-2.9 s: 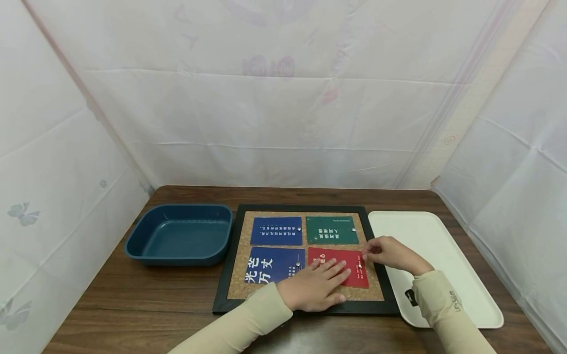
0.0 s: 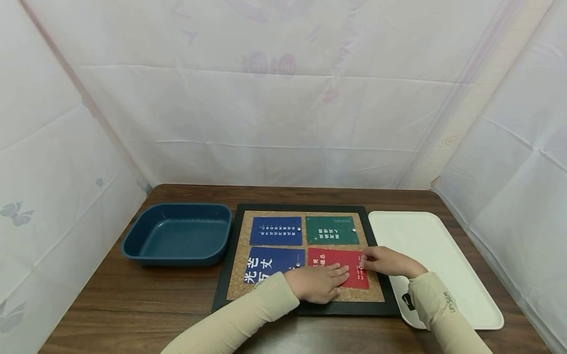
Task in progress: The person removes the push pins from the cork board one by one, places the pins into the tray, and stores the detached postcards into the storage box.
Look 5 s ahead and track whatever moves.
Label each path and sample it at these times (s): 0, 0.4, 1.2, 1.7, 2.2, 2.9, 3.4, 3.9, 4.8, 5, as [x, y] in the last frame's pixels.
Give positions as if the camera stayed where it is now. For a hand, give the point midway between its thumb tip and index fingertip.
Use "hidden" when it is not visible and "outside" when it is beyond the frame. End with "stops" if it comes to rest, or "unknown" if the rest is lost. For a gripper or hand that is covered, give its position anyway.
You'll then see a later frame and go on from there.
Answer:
small round push pin: [361, 265] [360, 266] [361, 264] [361, 264] [371, 257] [384, 254] [395, 251] [403, 251] [411, 253] [413, 253]
right hand: [355, 270] [355, 268] [356, 267] [357, 265] [365, 259] [380, 255] [392, 252] [400, 252] [410, 255] [411, 255]

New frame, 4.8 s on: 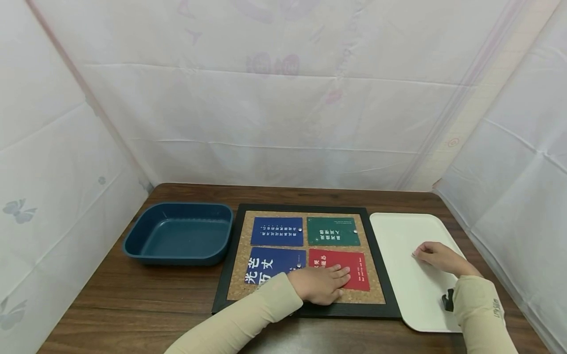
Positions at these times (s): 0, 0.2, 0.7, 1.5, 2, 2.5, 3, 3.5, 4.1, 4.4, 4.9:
right hand: [411, 257] [412, 257] [413, 257] [413, 258] [415, 257] [410, 254] [397, 248] [380, 245] [365, 251] [361, 254] [359, 254]

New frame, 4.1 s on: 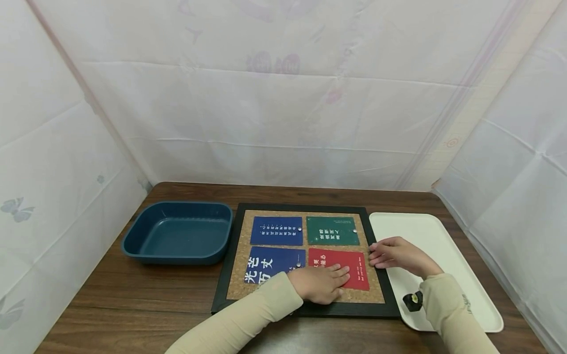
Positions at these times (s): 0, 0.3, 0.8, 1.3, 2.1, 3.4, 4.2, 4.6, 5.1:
right hand: [364, 251] [361, 254] [359, 254] [359, 254] [358, 255] [351, 266] stops

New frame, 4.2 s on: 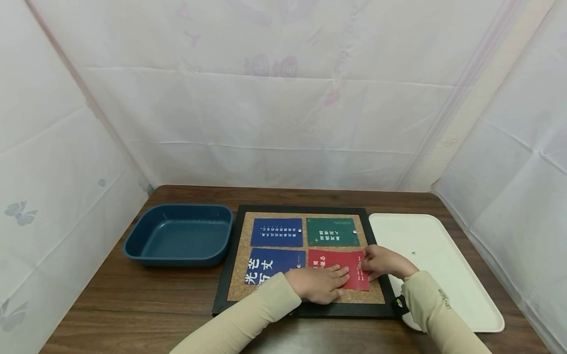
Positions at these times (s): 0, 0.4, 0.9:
left hand: [341, 291] [341, 291] [333, 277]

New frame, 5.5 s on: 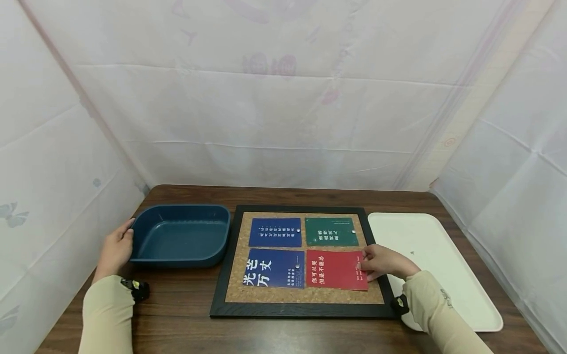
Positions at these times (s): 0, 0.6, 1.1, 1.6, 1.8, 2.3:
right hand: [351, 268] [352, 267] [354, 263] [352, 259] [349, 255] unknown

